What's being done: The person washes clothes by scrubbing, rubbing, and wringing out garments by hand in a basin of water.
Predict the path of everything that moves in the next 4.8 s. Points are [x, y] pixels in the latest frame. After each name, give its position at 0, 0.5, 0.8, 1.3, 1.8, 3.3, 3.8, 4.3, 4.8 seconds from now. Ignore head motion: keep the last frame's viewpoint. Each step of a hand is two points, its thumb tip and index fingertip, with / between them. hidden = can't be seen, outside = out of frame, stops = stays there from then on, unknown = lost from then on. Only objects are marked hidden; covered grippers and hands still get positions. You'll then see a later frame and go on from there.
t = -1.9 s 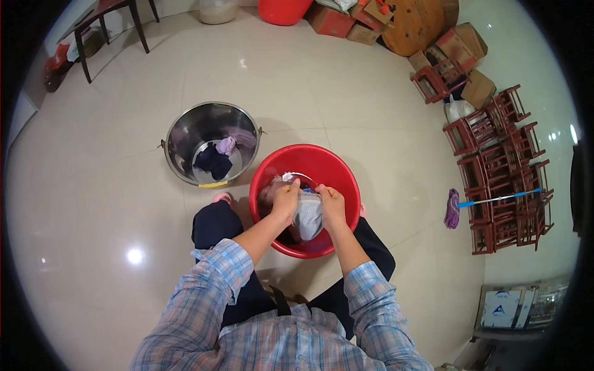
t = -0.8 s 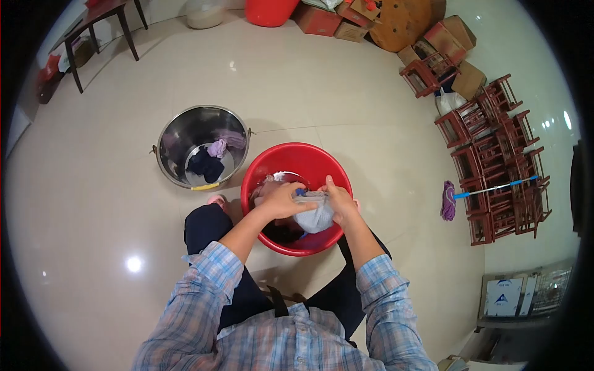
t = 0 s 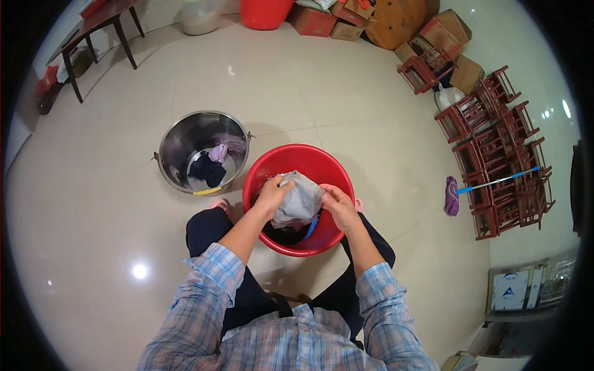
light grey garment: [297, 200] [294, 213] [292, 206] [286, 230] [293, 220] [306, 202] [306, 206] [300, 191] [292, 190]
left hand: [293, 183]/[296, 181] [305, 199]/[302, 188] [304, 189]/[303, 191] [282, 177]/[291, 186] [291, 182]/[299, 190] [303, 198]/[303, 194] [298, 177]/[299, 185] [292, 174]/[301, 178] [278, 180]/[285, 180]
right hand: [322, 198]/[321, 187] [313, 195]/[310, 188] [308, 207]/[302, 199] [286, 194]/[289, 200] [299, 185]/[303, 196] [328, 189]/[322, 183] [326, 180]/[319, 176] [309, 227]/[313, 206] [315, 207]/[313, 198]

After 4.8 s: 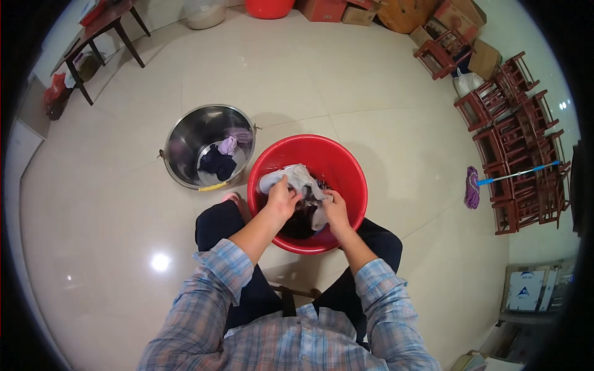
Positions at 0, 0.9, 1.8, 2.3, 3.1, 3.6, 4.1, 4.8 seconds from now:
light grey garment: [299, 184] [313, 205] [313, 203] [313, 196] [306, 202] [304, 198] [307, 194] [317, 193]
left hand: [283, 174]/[291, 173] [309, 195]/[316, 193] [309, 193]/[309, 182] [312, 185]/[322, 190] [310, 188]/[312, 194] [292, 172]/[302, 181] [300, 172]/[306, 176] [304, 171]/[321, 194]
right hand: [324, 201]/[323, 192] [329, 198]/[323, 190] [332, 193]/[330, 198] [322, 188]/[318, 190] [341, 178]/[335, 175] [315, 185]/[312, 179] [324, 172]/[323, 172] [343, 163]/[340, 163]

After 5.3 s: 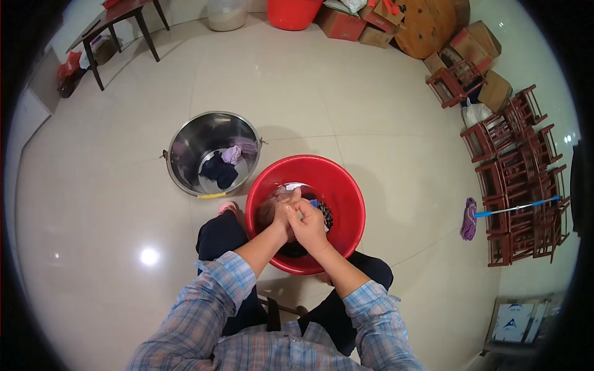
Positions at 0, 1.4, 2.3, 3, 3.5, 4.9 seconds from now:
light grey garment: [291, 232] [313, 216] [307, 221] [303, 230] [300, 237] [302, 230]
left hand: [294, 187]/[304, 201] [321, 201]/[320, 209] [315, 203]/[317, 213] [299, 192]/[307, 203] [300, 197]/[307, 209] [299, 196]/[306, 208]
right hand: [288, 206]/[293, 210] [342, 176]/[338, 193] [343, 176]/[340, 194] [307, 191]/[311, 203] stops

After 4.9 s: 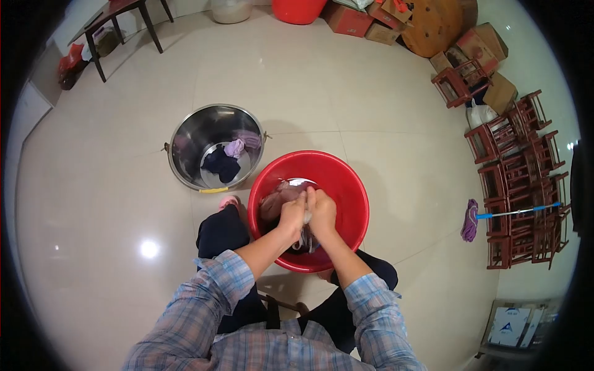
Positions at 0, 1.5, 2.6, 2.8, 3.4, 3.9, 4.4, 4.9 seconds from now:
light grey garment: [305, 227] [317, 211] [309, 220] [303, 221] [302, 229] [301, 227] [297, 211] [299, 216]
left hand: [303, 193]/[310, 206] [328, 218]/[326, 207] [311, 186]/[313, 189] [298, 179]/[302, 191] [302, 190]/[308, 200] [294, 186]/[303, 201] [288, 188]/[293, 198] [284, 187]/[295, 191]
right hand: [310, 190]/[312, 203] [343, 185]/[339, 184] [334, 187]/[328, 195] [311, 198]/[312, 205] [310, 193]/[311, 203] [302, 192]/[299, 199] [314, 190]/[310, 189] [305, 185]/[296, 185]

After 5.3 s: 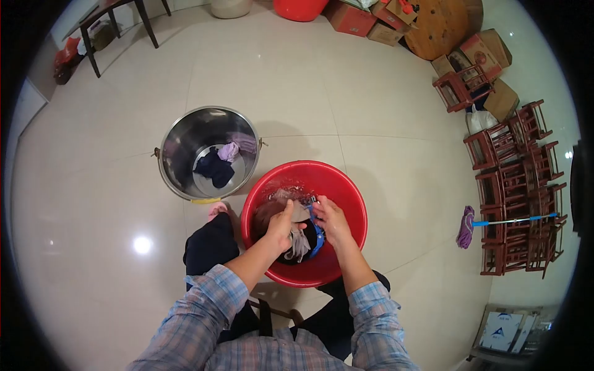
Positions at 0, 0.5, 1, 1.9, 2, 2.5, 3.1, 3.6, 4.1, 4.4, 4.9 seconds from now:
light grey garment: [298, 234] [296, 235] [293, 254] [291, 254] [293, 255] [300, 239] [293, 224] [299, 239] [303, 235] [302, 232] [306, 230]
left hand: [290, 201]/[301, 207] [287, 198]/[298, 208] [294, 204]/[304, 215] [292, 202]/[301, 210] [289, 204]/[297, 212] [311, 207]/[311, 216] [290, 195]/[297, 206] [292, 199]/[299, 213] [314, 209]/[311, 212] [310, 205]/[311, 207] [316, 210]/[317, 204]
right hand: [324, 196]/[318, 197] [301, 211]/[298, 212] [295, 215]/[300, 221] [293, 218]/[298, 225] [295, 217]/[300, 222] [325, 208]/[325, 206] [291, 225]/[298, 226] [303, 211]/[307, 216] [328, 207]/[326, 202] [327, 210]/[326, 202] [331, 207]/[328, 207]

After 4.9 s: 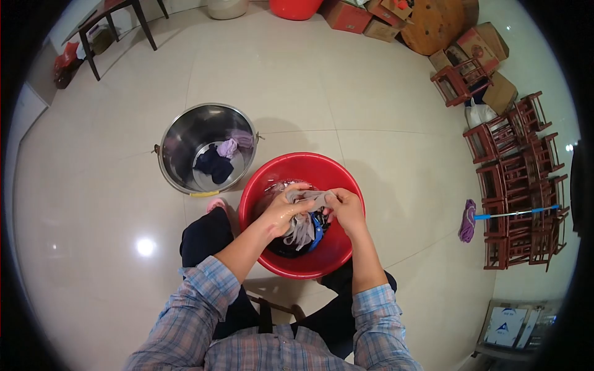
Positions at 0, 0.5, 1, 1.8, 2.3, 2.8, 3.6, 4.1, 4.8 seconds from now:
light grey garment: [302, 219] [301, 217] [292, 243] [295, 243] [289, 248] [297, 224] [300, 225] [291, 228] [298, 234]
left hand: [311, 198]/[312, 193] [305, 196]/[304, 191] [286, 184]/[295, 198] [293, 194]/[304, 204] [290, 195]/[301, 202] [287, 188]/[295, 197] [291, 187]/[298, 201] [284, 186]/[295, 196] [312, 195]/[310, 208]
right hand: [327, 196]/[324, 197] [329, 194]/[324, 197] [291, 206]/[296, 209] [299, 196]/[304, 207] [291, 204]/[294, 212] [310, 196]/[305, 209] [320, 185]/[310, 201] [290, 210]/[294, 214] [327, 184]/[322, 198]

